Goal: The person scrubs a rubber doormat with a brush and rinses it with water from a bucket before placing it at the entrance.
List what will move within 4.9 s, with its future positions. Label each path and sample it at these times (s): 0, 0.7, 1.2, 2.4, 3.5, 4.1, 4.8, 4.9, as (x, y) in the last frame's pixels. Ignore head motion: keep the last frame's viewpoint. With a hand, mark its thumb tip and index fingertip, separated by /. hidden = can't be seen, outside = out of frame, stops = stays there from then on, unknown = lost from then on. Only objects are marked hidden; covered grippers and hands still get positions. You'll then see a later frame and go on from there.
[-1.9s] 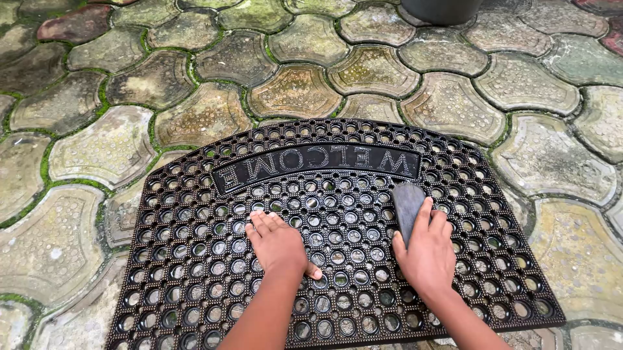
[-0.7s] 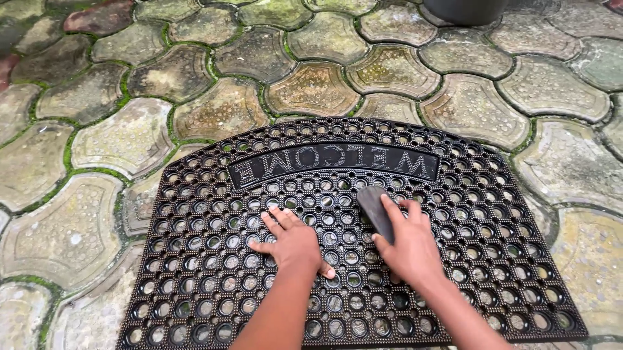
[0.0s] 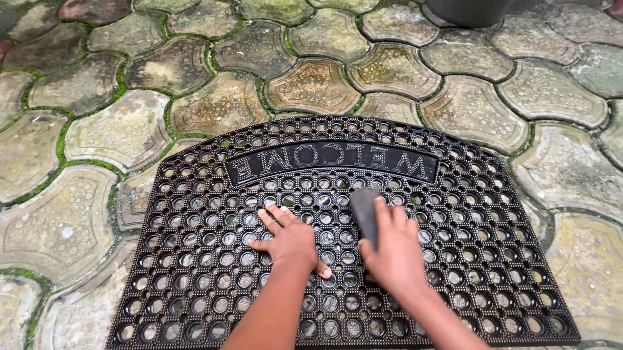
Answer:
dark grey scrub brush: (370, 224) (380, 223) (353, 232) (353, 218) (374, 210) (397, 205) (395, 203) (414, 201)
right hand: (364, 244)/(385, 199) (373, 246)/(400, 202) (353, 260)/(361, 205) (345, 244)/(369, 193) (360, 235)/(395, 188) (380, 223)/(424, 190) (382, 223)/(418, 187) (394, 217)/(442, 190)

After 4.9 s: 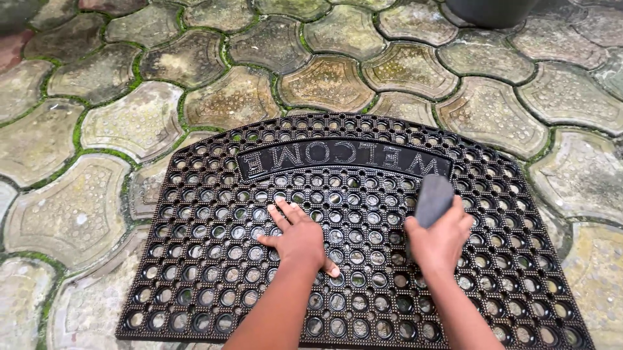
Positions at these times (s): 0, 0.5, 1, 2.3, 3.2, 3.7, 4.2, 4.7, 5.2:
dark grey scrub brush: (430, 206) (429, 209) (390, 211) (373, 192) (406, 187) (324, 185) (389, 196) (321, 183) (432, 204)
right hand: (409, 221)/(461, 196) (408, 224)/(458, 197) (375, 234)/(414, 189) (357, 213)/(396, 174) (402, 206)/(414, 181) (328, 206)/(322, 182) (391, 214)/(397, 192) (328, 210)/(318, 181) (424, 225)/(434, 197)

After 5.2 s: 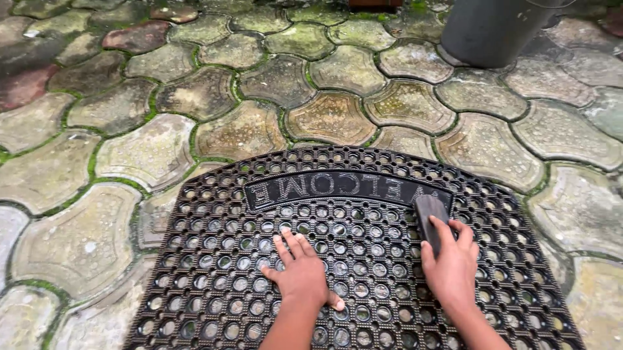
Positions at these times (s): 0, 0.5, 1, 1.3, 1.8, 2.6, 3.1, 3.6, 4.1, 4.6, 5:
dark grey scrub brush: (433, 225) (424, 228) (418, 206) (414, 200) (419, 194) (400, 196) (395, 211) (380, 197) (381, 201) (377, 203) (380, 196)
right hand: (426, 246)/(435, 218) (415, 245)/(440, 221) (408, 225)/(418, 197) (408, 221)/(414, 192) (411, 207)/(419, 185) (393, 213)/(397, 185) (393, 234)/(395, 200) (382, 222)/(377, 197) (380, 229)/(377, 199) (375, 234)/(373, 202) (369, 222)/(373, 192)

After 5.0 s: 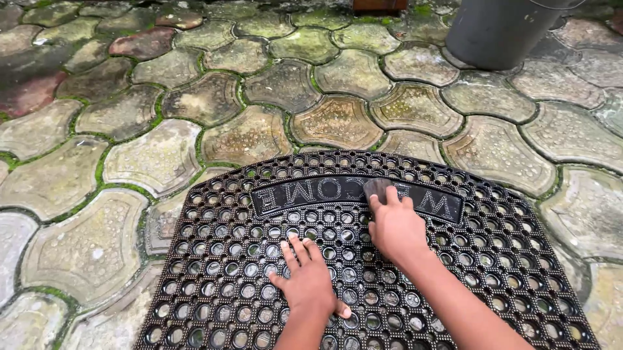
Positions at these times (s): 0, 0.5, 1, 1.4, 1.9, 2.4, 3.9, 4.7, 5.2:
dark grey scrub brush: (382, 202) (393, 206) (413, 237) (417, 238) (382, 195) (375, 197) (377, 213) (399, 245) (424, 242)
left hand: (346, 319)/(303, 240) (344, 315)/(299, 238) (346, 315)/(301, 237) (346, 314)/(301, 236) (343, 316)/(300, 238) (341, 316)/(297, 239) (342, 313)/(297, 237) (341, 310)/(292, 235) (342, 311)/(291, 237)
right hand: (372, 228)/(375, 198) (388, 202)/(398, 184) (398, 258)/(429, 219) (406, 263)/(426, 218) (374, 210)/(392, 180) (370, 215)/(382, 195) (376, 245)/(385, 203) (393, 267)/(422, 229) (410, 260)/(442, 233)

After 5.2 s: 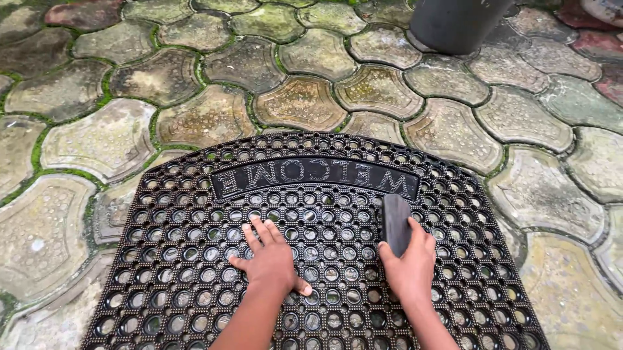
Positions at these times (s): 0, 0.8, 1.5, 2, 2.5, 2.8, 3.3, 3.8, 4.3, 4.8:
dark grey scrub brush: (396, 227) (402, 239) (422, 234) (401, 233) (378, 246) (418, 245) (414, 244) (458, 253) (502, 269) (491, 258)
right hand: (382, 246)/(414, 219) (391, 264)/(424, 221) (403, 252)/(446, 222) (386, 254)/(424, 217) (367, 274)/(399, 221) (398, 262)/(444, 233) (393, 264)/(441, 231) (442, 268)/(474, 236) (480, 282)/(530, 262) (461, 262)/(520, 261)

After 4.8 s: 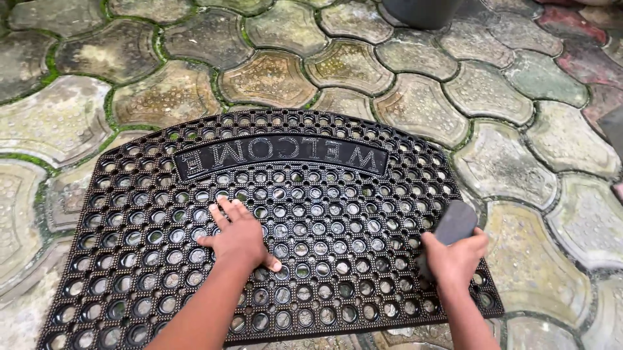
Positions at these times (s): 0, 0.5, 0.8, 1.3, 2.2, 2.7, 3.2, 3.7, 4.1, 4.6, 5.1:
dark grey scrub brush: (451, 230) (417, 229) (333, 236) (356, 222) (325, 225) (345, 217) (343, 214) (344, 212) (347, 205) (339, 219) (334, 234)
right hand: (424, 236)/(475, 231) (393, 239)/(444, 228) (330, 266)/(359, 211) (345, 245)/(384, 209) (324, 251)/(350, 203) (338, 245)/(367, 200) (338, 244)/(362, 198) (344, 240)/(367, 194) (340, 228)/(370, 190) (340, 245)/(359, 195) (344, 263)/(347, 210)

